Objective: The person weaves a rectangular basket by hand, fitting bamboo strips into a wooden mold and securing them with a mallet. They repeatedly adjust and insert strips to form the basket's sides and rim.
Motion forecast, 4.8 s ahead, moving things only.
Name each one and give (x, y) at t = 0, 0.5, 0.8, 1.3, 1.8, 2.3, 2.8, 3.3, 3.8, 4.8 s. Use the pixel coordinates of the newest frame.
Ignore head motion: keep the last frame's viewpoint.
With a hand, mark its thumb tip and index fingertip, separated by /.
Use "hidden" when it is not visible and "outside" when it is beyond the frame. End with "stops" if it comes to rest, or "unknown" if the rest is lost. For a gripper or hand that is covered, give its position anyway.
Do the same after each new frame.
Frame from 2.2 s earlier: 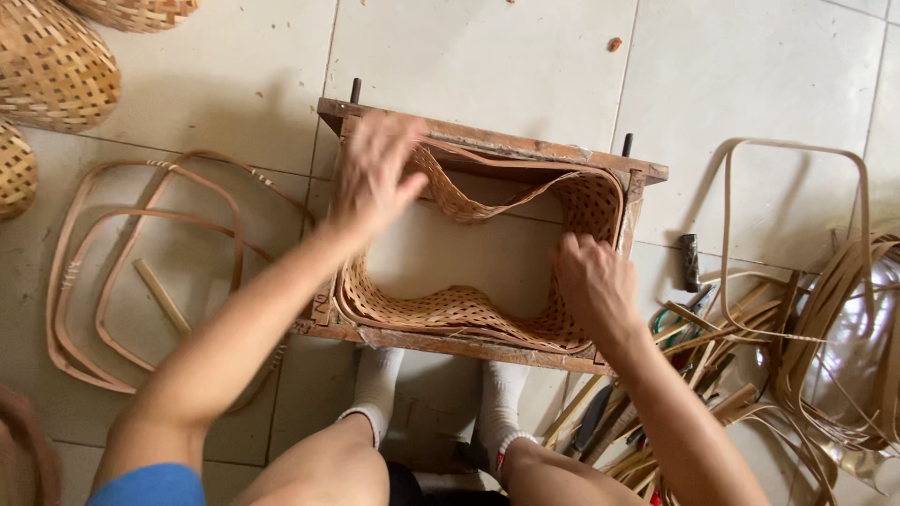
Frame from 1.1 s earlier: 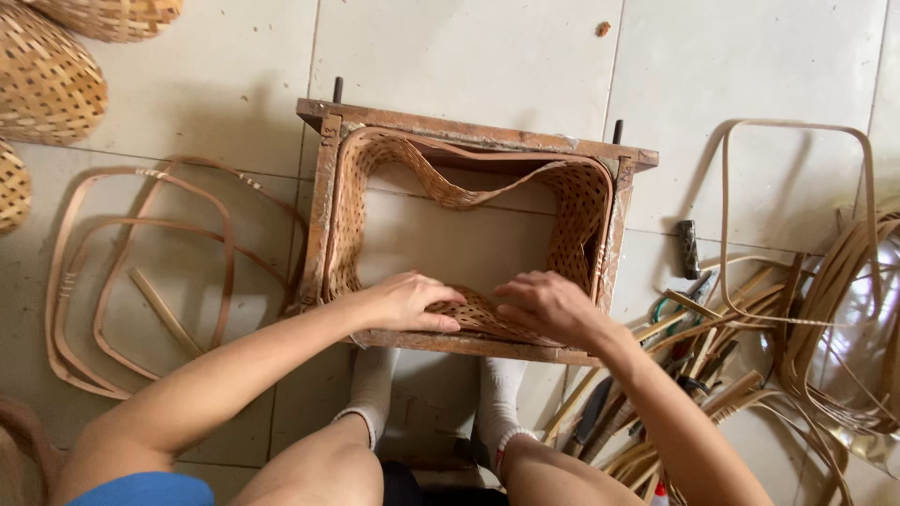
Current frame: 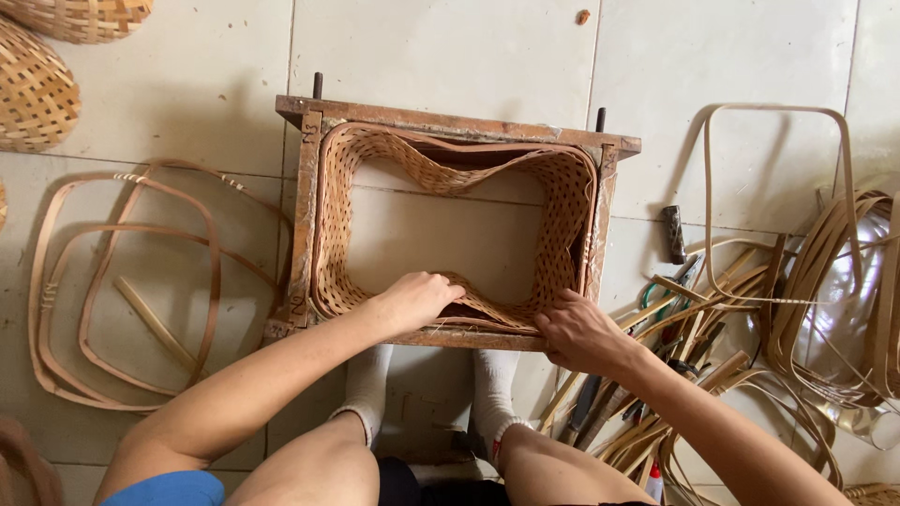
woven bamboo basket body: (454, 232) (460, 232) (457, 232) (460, 230) (450, 250) (450, 242) (446, 245) (448, 246) stops
wooden-handled knife: (579, 413) (579, 413) (579, 413) (579, 413) (579, 413) (601, 436) (704, 285) (720, 150) (730, 168) (601, 371)
left hand: (441, 301)/(453, 295) (491, 194)/(497, 147) (487, 175)/(481, 176) (484, 165)/(478, 176) (474, 151)/(469, 154) (479, 170)/(472, 163) (474, 164)/(465, 160) (474, 164)/(463, 161) (471, 161)/(466, 155) (469, 320)/(476, 312)
right hand: (546, 349)/(555, 334) (584, 253)/(608, 191) (591, 191)/(602, 170) (603, 195)/(588, 172) (692, 285)/(690, 274) (586, 404)/(608, 404) (647, 244)/(649, 238) (595, 152)/(609, 149) (610, 145)/(633, 152) (595, 286)/(597, 276)

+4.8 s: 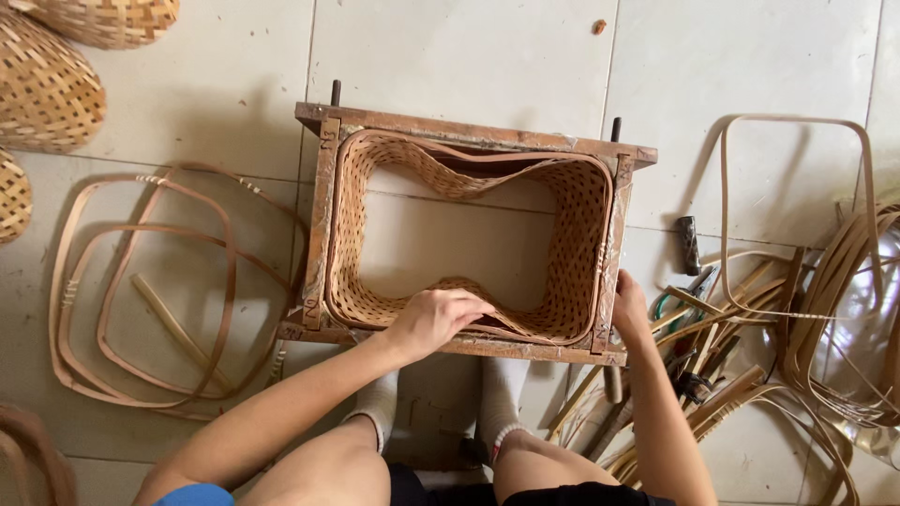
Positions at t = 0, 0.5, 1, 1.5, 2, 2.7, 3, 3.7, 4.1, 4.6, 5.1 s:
wooden-handled knife: (613, 368) (593, 372) (655, 388) (658, 380) (631, 402) (525, 386) (494, 365) (603, 395) stops
left hand: (482, 315)/(489, 307) (475, 319)/(484, 311) (483, 331)/(473, 320) (482, 328)/(471, 322) (478, 325)/(467, 320) (352, 365)/(354, 323) (351, 357)/(357, 316) (468, 369)/(485, 314) (469, 358)/(488, 315) (499, 199)/(491, 120) (493, 182)/(482, 127)
right hand: (608, 281)/(611, 271) (596, 294)/(600, 284) (562, 357)/(556, 321) (552, 355)/(547, 323) (548, 367)/(544, 325) (447, 376)/(422, 339) (417, 359)/(402, 319) (610, 331)/(620, 312) (466, 295)/(456, 283) (464, 229)/(458, 214) (503, 162)/(500, 147)

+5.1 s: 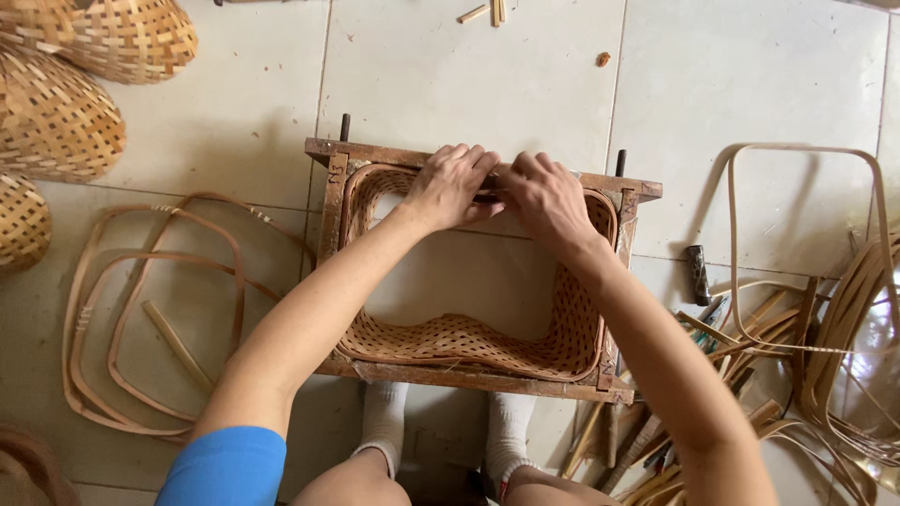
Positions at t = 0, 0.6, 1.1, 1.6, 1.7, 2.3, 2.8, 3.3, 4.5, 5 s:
rectangular bamboo hoop: (811, 249) (811, 249) (811, 249) (811, 249) (811, 249) (811, 249) (811, 249) (811, 249) (531, 238) (498, 272)
left hand: (497, 211)/(487, 159) (496, 202)/(480, 169) (496, 181)/(473, 177) (505, 193)/(479, 167) (503, 205)/(479, 168) (524, 209)/(493, 167) (524, 197)/(489, 168) (507, 216)/(506, 156) (515, 339)/(535, 332) (505, 348)/(518, 343)
right hand: (508, 193)/(505, 179) (499, 185)/(486, 179) (485, 195)/(484, 196) (498, 201)/(484, 202) (481, 248)/(476, 246) (471, 217)/(458, 194) (428, 324)/(420, 313) (669, 231)/(654, 214) (681, 170)/(666, 148) (545, 204)/(551, 199)

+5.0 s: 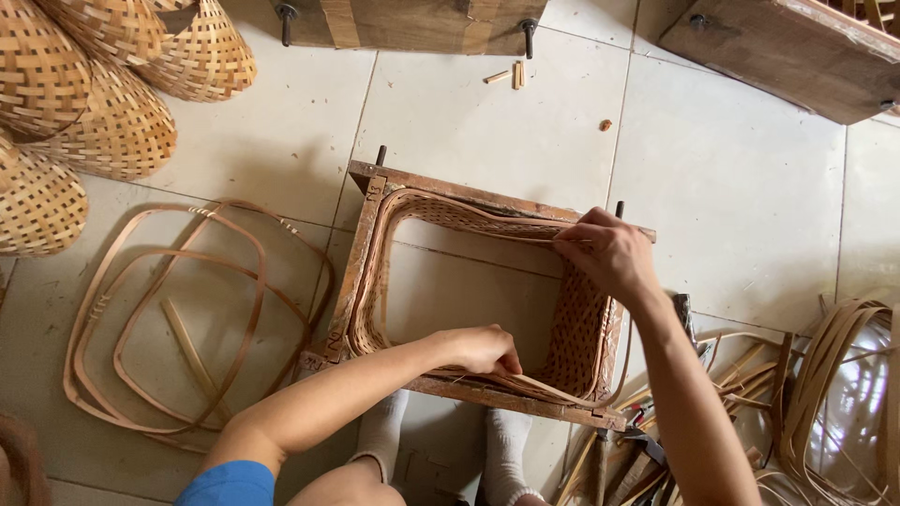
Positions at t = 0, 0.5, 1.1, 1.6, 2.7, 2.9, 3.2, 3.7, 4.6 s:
woven bamboo basket body: (485, 295) (485, 295) (485, 295) (485, 295) (485, 295) (485, 295) (485, 295) (485, 295) (488, 269)
rectangular bamboo hoop: (503, 302) (488, 296) (484, 286) (485, 285) (474, 280) (473, 278) (468, 285) (473, 285) (491, 297)
left hand: (504, 376)/(517, 373) (478, 360)/(491, 356) (469, 275)/(480, 269) (476, 217)/(474, 220) (403, 314)/(399, 306) (382, 324)/(380, 313) (385, 318)/(380, 310) (416, 331)/(445, 339) (454, 385)/(467, 357)
right hand: (559, 241)/(563, 238) (609, 225)/(612, 226) (618, 261)/(606, 240) (594, 307)/(595, 298) (472, 346)/(468, 347) (476, 349)/(464, 338) (480, 316)/(482, 307) (466, 354)/(460, 345) (481, 385)/(482, 354)

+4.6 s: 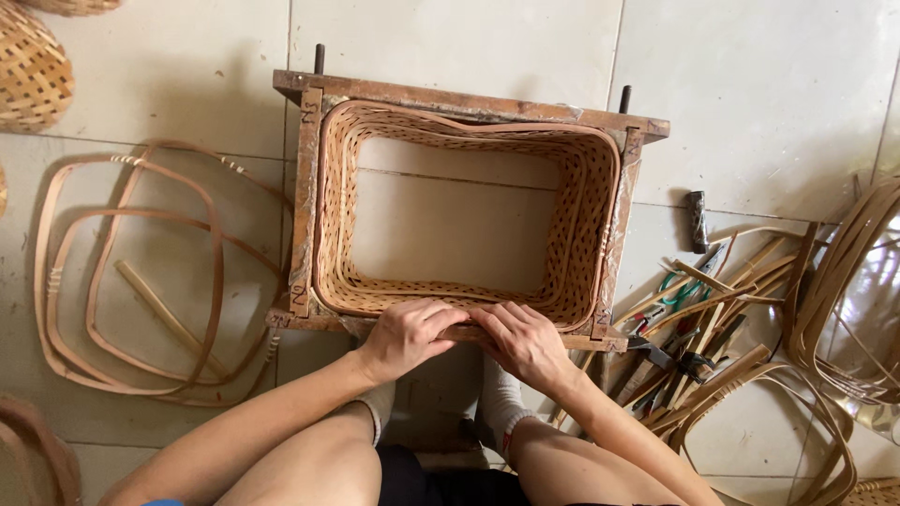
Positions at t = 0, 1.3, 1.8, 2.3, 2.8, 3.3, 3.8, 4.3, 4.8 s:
woven bamboo basket body: (464, 218) (479, 240) stops
rectangular bamboo hoop: hidden (790, 486) (861, 493) (595, 300) (529, 269) (512, 252) (491, 232) (490, 236) (484, 218)
left hand: (448, 345)/(458, 315) (525, 219)/(555, 154) (567, 354)/(588, 333) (414, 278)/(413, 243) (370, 304)/(366, 275) (377, 333)/(373, 320) (380, 366)/(365, 326) (384, 357)/(363, 325) (382, 343)/(361, 314)
right hand: (477, 342)/(474, 310) (690, 478)/(702, 472) (721, 443)/(727, 447) (495, 381)/(469, 348) (452, 359)/(421, 332) (452, 345)/(418, 324) (431, 341)/(415, 324) (439, 337)/(421, 323) (637, 187)/(646, 192)

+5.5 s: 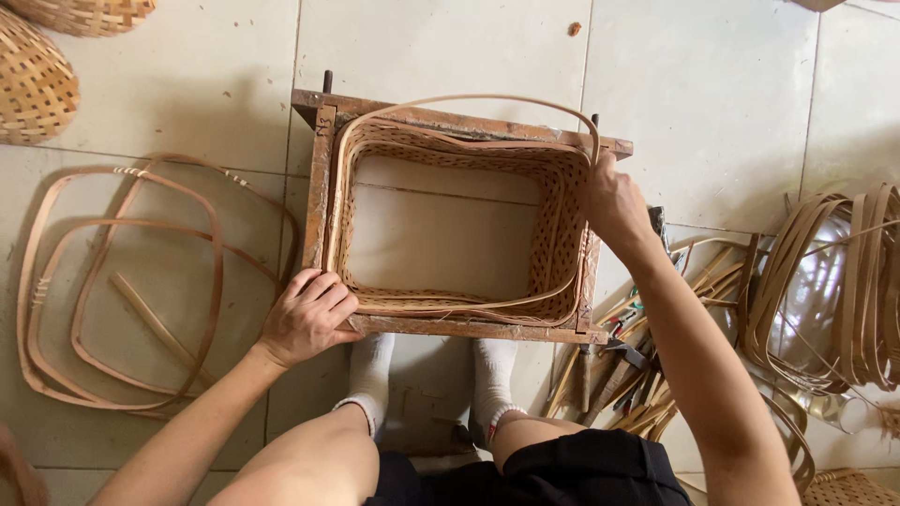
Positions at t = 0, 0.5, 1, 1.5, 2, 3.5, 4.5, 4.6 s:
left hand: (362, 339)/(348, 305) (370, 329)/(349, 296) (372, 328)/(346, 298) (362, 333)/(347, 298) (368, 330)/(348, 296) (346, 185)/(324, 179) (444, 154)/(475, 122) (456, 154)/(489, 117)
right hand: (593, 181)/(603, 171) (548, 338)/(545, 289) (548, 338)/(545, 305) (458, 309)/(449, 300) (461, 336)/(451, 296) (475, 155)/(476, 151) (469, 154)/(468, 141) (470, 155)/(467, 138)

